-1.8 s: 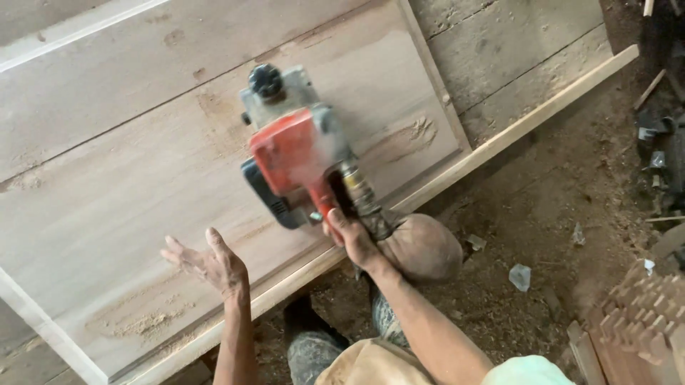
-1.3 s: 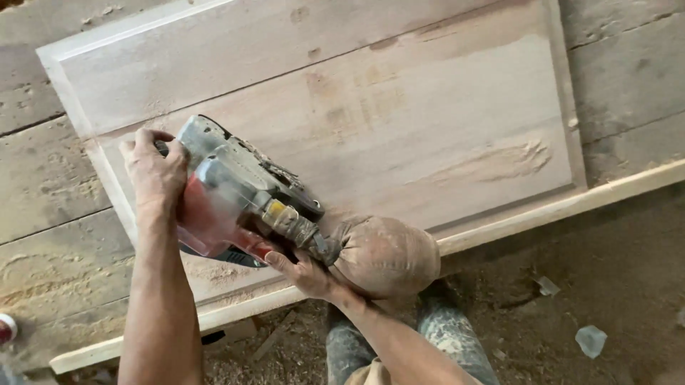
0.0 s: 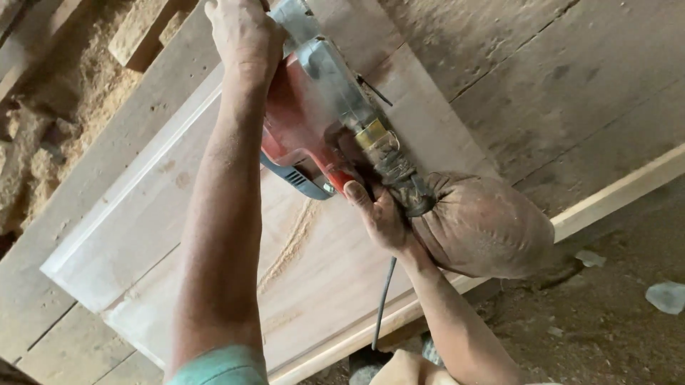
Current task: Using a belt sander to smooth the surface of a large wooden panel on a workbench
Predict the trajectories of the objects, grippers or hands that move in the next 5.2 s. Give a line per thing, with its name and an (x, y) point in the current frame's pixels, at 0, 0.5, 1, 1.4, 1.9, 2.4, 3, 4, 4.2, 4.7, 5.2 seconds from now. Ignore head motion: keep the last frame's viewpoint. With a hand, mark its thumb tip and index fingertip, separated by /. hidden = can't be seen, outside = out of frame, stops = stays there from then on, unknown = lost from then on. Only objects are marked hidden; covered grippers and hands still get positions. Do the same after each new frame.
red and grey belt sander with dust bag: (319, 120) (375, 36) (271, 123) (207, 206) (142, 280) (74, 341) (54, 269) (271, 41) outside (218, 80) (56, 244)
right hand: (351, 187)/(340, 162) (395, 113)/(382, 139) (295, 186)/(289, 183) (226, 267)/(229, 253) (140, 341)/(160, 319) outside/(72, 370) (94, 283)/(121, 278) (322, 81)/(320, 99) (345, 44)/(345, 59) (261, 123)/(271, 126) (93, 263)/(125, 261)

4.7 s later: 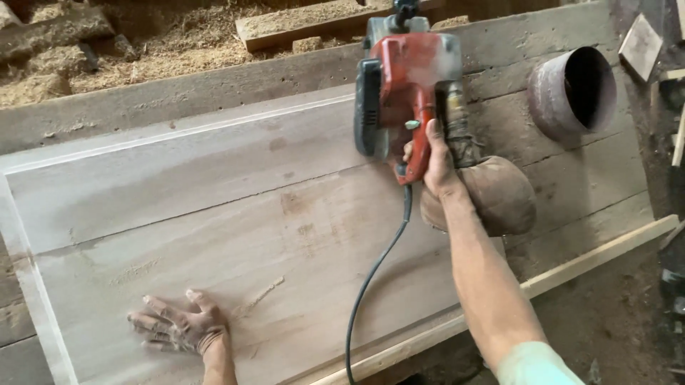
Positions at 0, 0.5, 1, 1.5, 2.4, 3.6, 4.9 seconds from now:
red and grey belt sander with dust bag: (412, 86) (202, 123) outside outside (211, 175) (492, 103) (52, 173)
left hand: (188, 293)/(140, 299) (158, 334)/(105, 338) (127, 361)/(66, 381) (128, 362)/(80, 370) (251, 324)/(207, 325) (253, 322)/(208, 324) (157, 367)/(101, 378)
right hand: (435, 122)/(410, 132) (233, 158)/(228, 179) (29, 209)/(60, 237) outside (254, 207)/(258, 231) (518, 129)/(483, 135) (95, 201)/(113, 234)

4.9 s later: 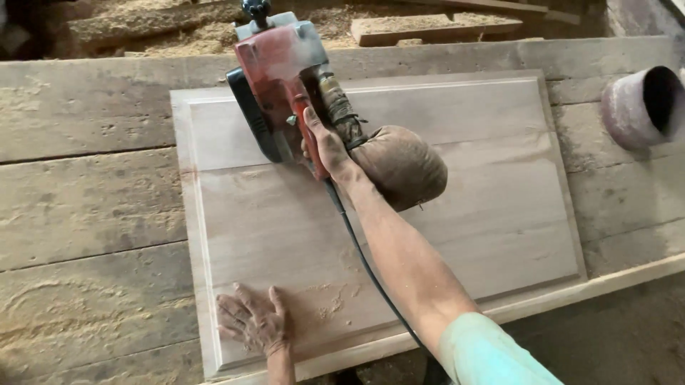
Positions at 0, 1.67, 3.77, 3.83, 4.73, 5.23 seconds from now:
red and grey belt sander with dust bag: (287, 78) (403, 102) (402, 133) (371, 143) (215, 198) (379, 165)
left hand: (275, 288)/(232, 286) (373, 48)/(351, 29) unknown
right hand: (309, 106)/(303, 141) (448, 132)/(428, 152) (421, 179)/(402, 176) (404, 181)/(386, 180) (254, 227)/(243, 215) (406, 208)/(389, 225)

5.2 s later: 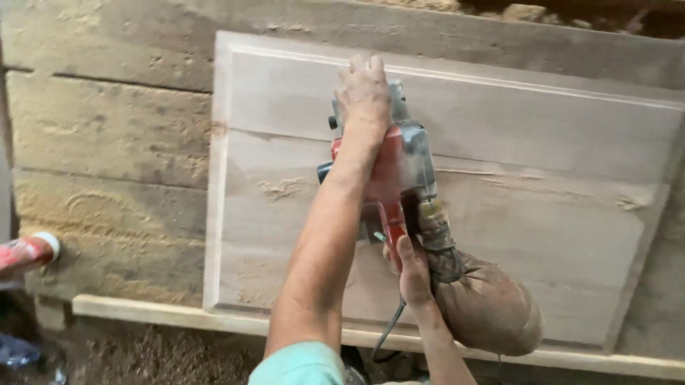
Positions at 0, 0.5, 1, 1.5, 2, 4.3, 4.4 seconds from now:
red and grey belt sander with dust bag: (394, 176) (527, 204) (413, 180) (301, 168) (183, 129) (617, 153) (575, 149)
left hand: (373, 75)/(372, 74) (532, 112)/(537, 102) (409, 88)/(413, 86) (269, 80)/(275, 67) (133, 55)/(126, 39) unknown
right hand: (402, 237)/(383, 245) (533, 263)/(498, 260) (420, 243)/(398, 253) (311, 231)/(301, 229) (199, 179)/(214, 146) (599, 203)/(569, 202) (565, 205)/(533, 198)

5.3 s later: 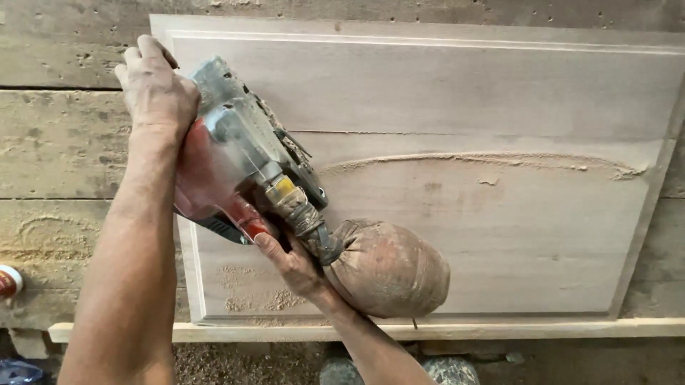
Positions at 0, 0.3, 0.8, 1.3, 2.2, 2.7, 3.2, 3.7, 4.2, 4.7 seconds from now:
red and grey belt sander with dust bag: (233, 166) (282, 171) (432, 164) (323, 161) (216, 150) (419, 156) (451, 165) (321, 158) (177, 135) (329, 115)
left hand: (173, 81)/(166, 58) (228, 69)/(211, 42) (417, 42)/(415, 36) (295, 50)/(291, 36) (166, 57)/(139, 42) (391, 35)/(388, 30) (447, 57)/(438, 41) (286, 42)/(290, 40) (119, 53)/(95, 32) outside
right hand: (261, 236)/(260, 200) (310, 236)/(307, 211) (440, 232)/(420, 202) (337, 227)/(327, 233) (237, 220)/(244, 200) (436, 223)/(415, 220) (462, 232)/(442, 214) (334, 230)/(324, 251) (212, 202)/(214, 161) (343, 182)/(341, 152)

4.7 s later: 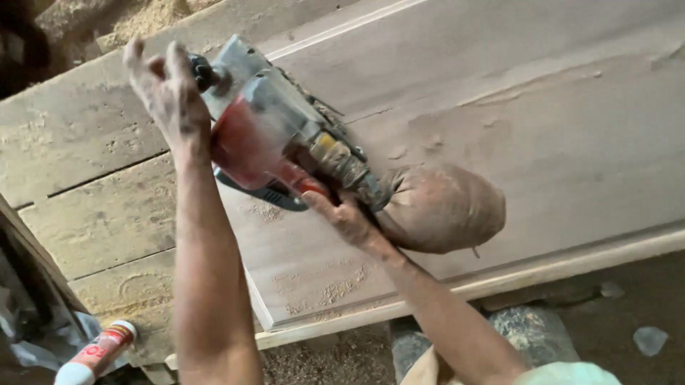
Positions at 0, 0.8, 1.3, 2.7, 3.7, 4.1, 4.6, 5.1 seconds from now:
red and grey belt sander with dust bag: (273, 139) (630, 32) outside (314, 116) (302, 171) (435, 129) (326, 166) (227, 203)
left hand: (173, 58)/(140, 49) (383, 230)/(348, 232) (382, 232)/(348, 232) (351, 243)/(315, 240) (236, 99)/(226, 94) (383, 21)/(382, 11) (285, 76)/(276, 68) (163, 139)/(158, 132)
right hand: (304, 193)/(302, 163) (652, 83)/(604, 104) outside (346, 161)/(344, 179) (342, 227)/(338, 233) (455, 201)/(434, 179) (353, 226)/(353, 247) (247, 267)/(250, 237)

